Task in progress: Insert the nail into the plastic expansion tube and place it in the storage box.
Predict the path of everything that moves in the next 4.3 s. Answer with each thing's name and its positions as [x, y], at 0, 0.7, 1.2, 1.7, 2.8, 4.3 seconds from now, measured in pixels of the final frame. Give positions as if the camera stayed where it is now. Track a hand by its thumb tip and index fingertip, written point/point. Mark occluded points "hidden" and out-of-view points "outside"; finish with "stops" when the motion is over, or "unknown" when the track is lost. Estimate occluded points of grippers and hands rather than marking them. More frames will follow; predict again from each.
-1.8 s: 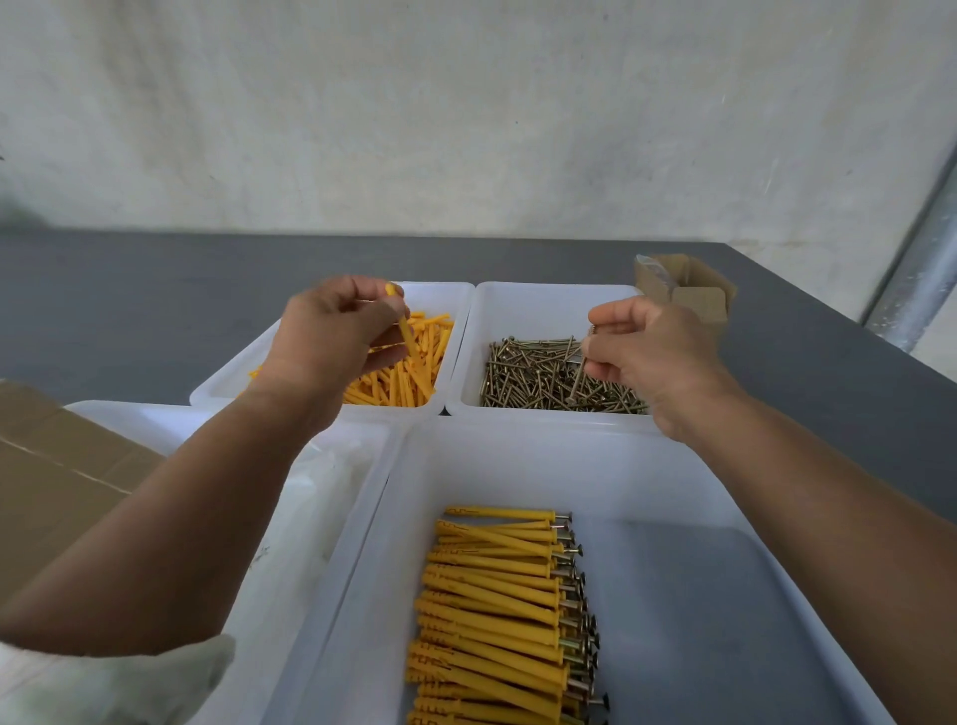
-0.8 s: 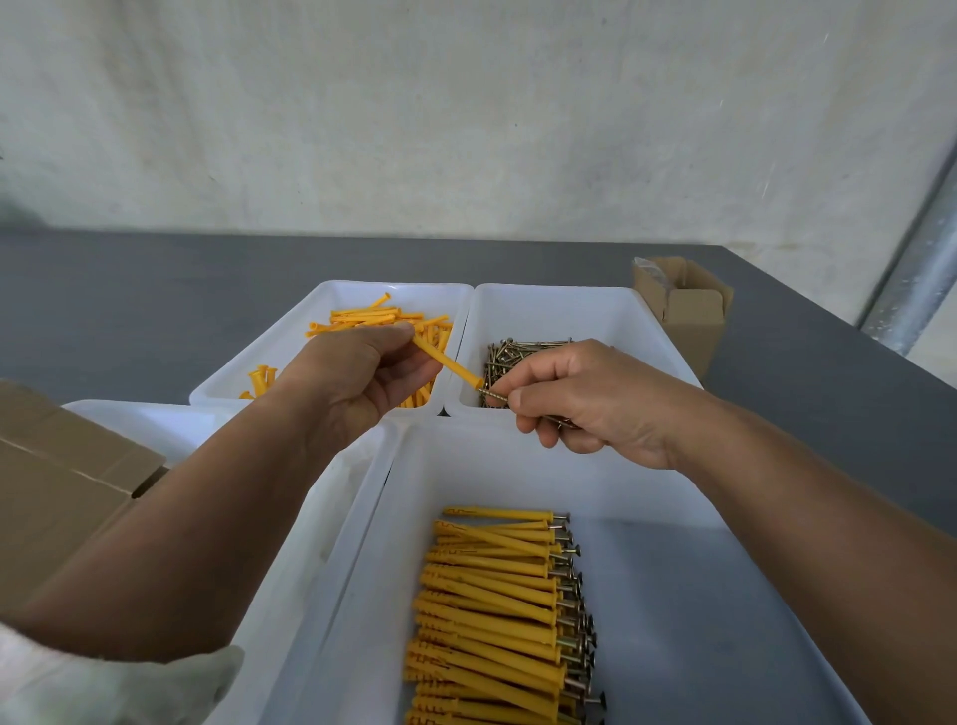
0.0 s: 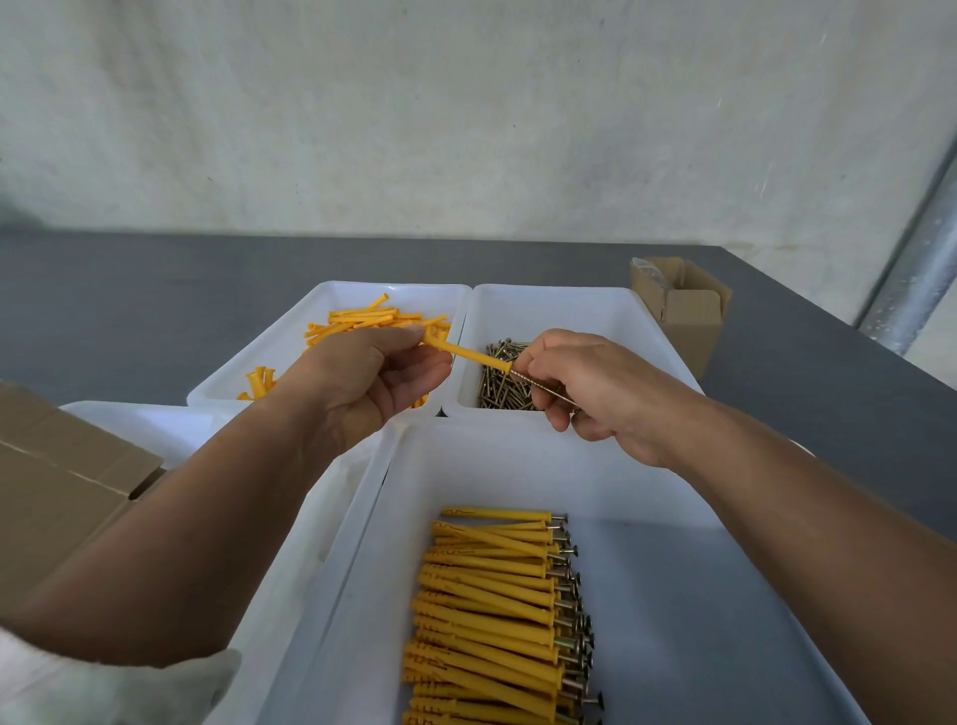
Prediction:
yellow plastic expansion tube: [468, 354] [467, 370] [474, 385] [458, 460] hidden hidden
left hand: [424, 337]/[438, 337] [452, 360]/[455, 364] [465, 379]/[464, 376] [425, 343]/[420, 347] [397, 378]/[353, 403] [383, 379]/[372, 388]
right hand: [532, 369]/[514, 380] [494, 376]/[499, 405] [489, 397]/[484, 416] [478, 460]/[476, 476] [507, 516]/[504, 523] [539, 379]/[563, 425]

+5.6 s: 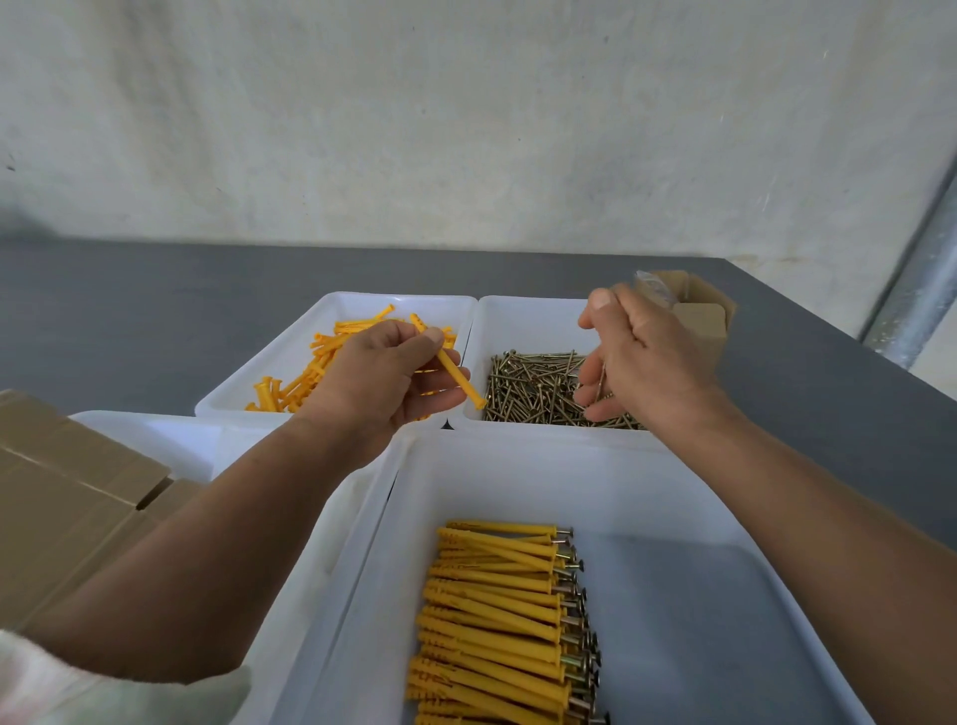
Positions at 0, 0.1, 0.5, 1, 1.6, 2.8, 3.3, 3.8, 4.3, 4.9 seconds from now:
yellow plastic expansion tube: [449, 363] [450, 366] [448, 368] [441, 364] [450, 370] [476, 375] [476, 505] [485, 551] hidden hidden
brass-colored nail: [603, 377] [595, 381] [530, 353] [504, 394] [502, 407] hidden hidden hidden hidden hidden
left hand: [435, 332]/[443, 348] [434, 332]/[442, 350] [430, 340]/[443, 350] [426, 340]/[437, 346] [429, 341]/[440, 348] [490, 370]/[476, 376] [399, 336]/[400, 363] [381, 370]/[353, 406] [391, 385]/[353, 413] [403, 392]/[357, 410]
right hand: [592, 288]/[577, 325] [575, 299]/[565, 326] [535, 368]/[513, 322] [519, 394]/[505, 412] [518, 405]/[507, 424] [499, 402]/[493, 414] [504, 510]/[504, 519] [510, 549]/[504, 547] [489, 498]/[491, 510] [551, 391]/[564, 414]

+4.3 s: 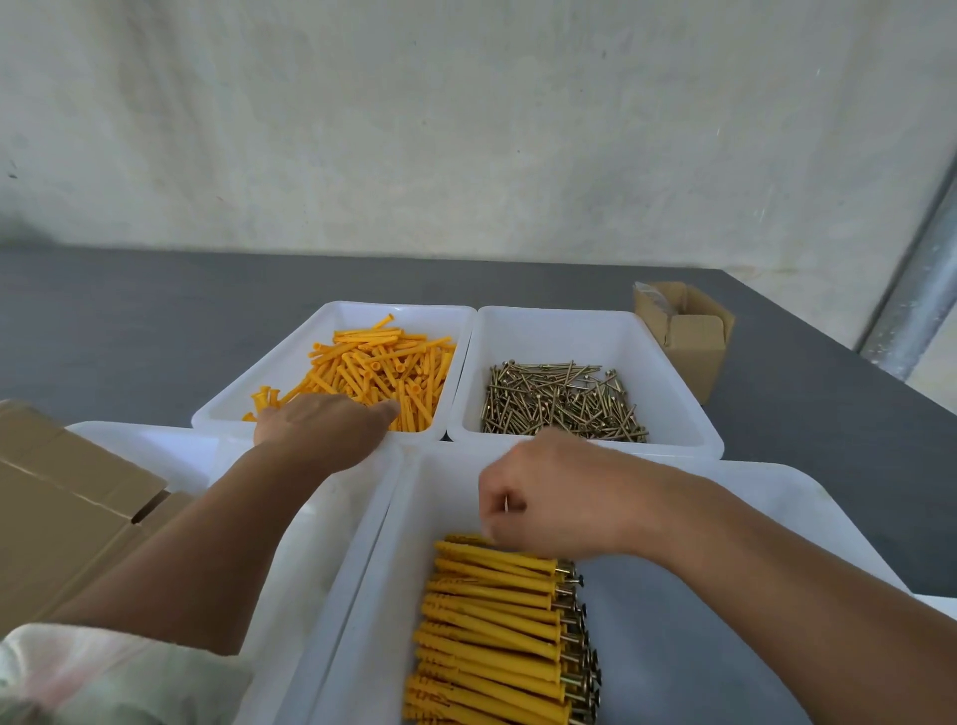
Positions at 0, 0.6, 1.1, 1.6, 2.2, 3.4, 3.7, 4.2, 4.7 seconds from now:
yellow plastic expansion tube: hidden hidden hidden hidden hidden hidden hidden [450, 396] [463, 441]
brass-colored nail: hidden hidden hidden hidden hidden [565, 396] [563, 393] [556, 342] [552, 341]
left hand: [390, 396]/[351, 424] [401, 403]/[355, 421] [404, 405]/[360, 428] [409, 401]/[370, 436] [403, 404]/[363, 450] [387, 406]/[361, 442] [388, 414]/[417, 417] [475, 358]/[459, 334] [513, 408]/[500, 386]
right hand: [487, 512]/[489, 524] [550, 403]/[563, 426] [551, 406]/[559, 425] [549, 408]/[562, 443] [556, 418]/[572, 440] [554, 363]/[557, 384] [556, 354]/[558, 374] [577, 298]/[569, 309] [575, 299]/[566, 305]

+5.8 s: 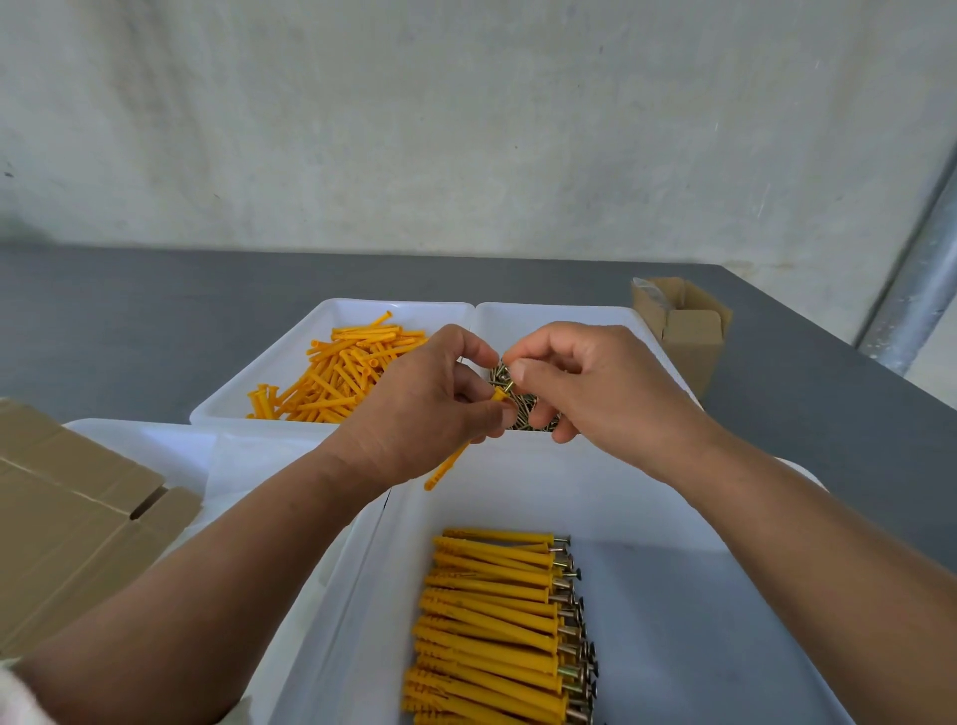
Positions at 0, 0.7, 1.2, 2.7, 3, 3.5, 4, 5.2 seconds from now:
yellow plastic expansion tube: [462, 445] [492, 492] [494, 551] hidden hidden hidden hidden hidden
yellow plastic expansion tube: hidden hidden hidden hidden hidden [422, 416] [434, 375] [446, 394]
left hand: [513, 408]/[497, 366] [506, 426]/[498, 391] [384, 385]/[345, 429] [386, 402]/[349, 422] [382, 397]/[359, 430] [405, 396]/[431, 401] [440, 381]/[455, 369] [459, 394]/[474, 380]
right hand: [516, 360]/[502, 365] [553, 449]/[533, 451] [564, 521]/[551, 527] [553, 399]/[591, 461] [550, 400]/[598, 448] [553, 411]/[603, 440] [573, 366]/[573, 385] [576, 338]/[574, 354]

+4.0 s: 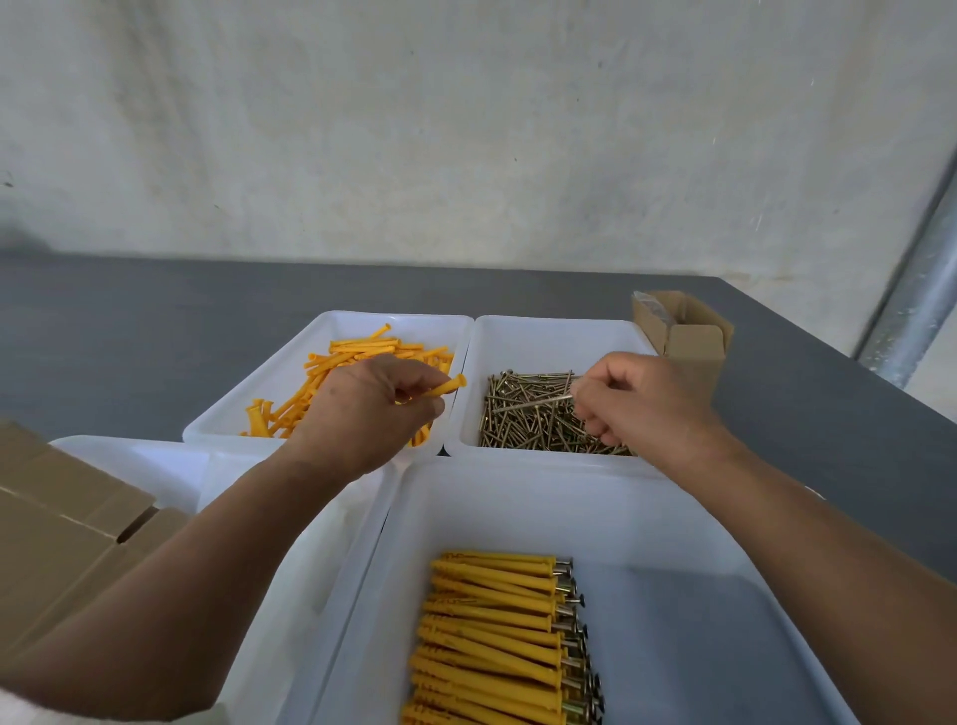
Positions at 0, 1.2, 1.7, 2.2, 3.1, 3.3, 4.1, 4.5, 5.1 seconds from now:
yellow plastic expansion tube: [434, 392] [446, 411] [453, 410] [467, 419] [477, 498] [495, 530] hidden hidden hidden
brass-colored nail: [538, 402] [534, 384] [525, 391] [520, 413] hidden hidden hidden hidden hidden
left hand: [439, 397]/[455, 386] [459, 411]/[474, 397] [466, 411]/[481, 400] [479, 420]/[497, 404] [474, 404]/[469, 418] [399, 387]/[373, 428] [405, 414]/[358, 426] [404, 414]/[357, 429] [395, 418]/[357, 430]
right hand: [575, 383]/[575, 402] [579, 354]/[577, 371] [558, 371]/[555, 386] [532, 408]/[523, 406] [525, 501]/[531, 505] [562, 525]/[555, 539] [531, 416]/[564, 443] [553, 414]/[568, 443] [553, 419]/[573, 465]

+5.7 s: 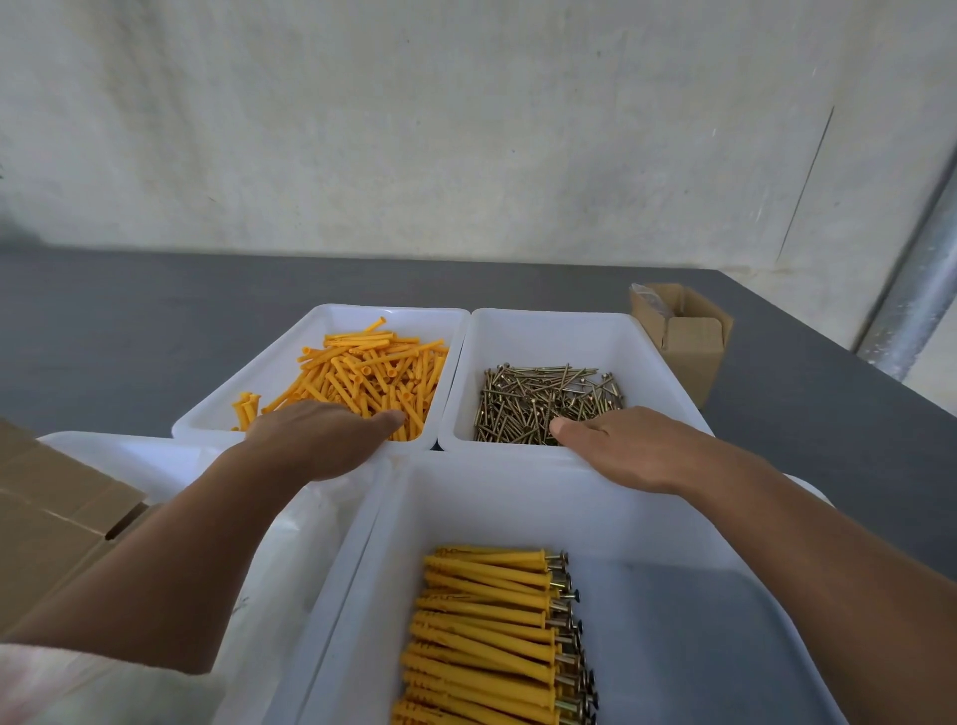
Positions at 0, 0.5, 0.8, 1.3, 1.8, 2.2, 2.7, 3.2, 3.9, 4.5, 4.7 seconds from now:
yellow plastic expansion tube: hidden hidden hidden hidden hidden [420, 359] [434, 361] [444, 369] [470, 381] [480, 396] [485, 403]
brass-colored nail: hidden hidden hidden hidden hidden [585, 398] [536, 379] [515, 404] [529, 410] hidden hidden
left hand: [400, 410]/[352, 435] [397, 408]/[344, 457] [405, 412]/[368, 445] [380, 431]/[394, 441] [400, 345]/[411, 345] [374, 319]/[384, 319] [384, 330]/[395, 329] [396, 335]/[406, 335] [418, 346]/[431, 346] [443, 369]/[458, 366] [454, 381]/[467, 378]
right hand: [550, 412]/[561, 455] [547, 416]/[582, 470] [544, 418]/[579, 467] [546, 425]/[604, 463] [585, 432]/[574, 453] [566, 349]/[552, 365] [538, 381]/[509, 376] [528, 409]/[503, 411] [524, 414]/[507, 392] [517, 412]/[511, 426] [514, 412]/[511, 429]

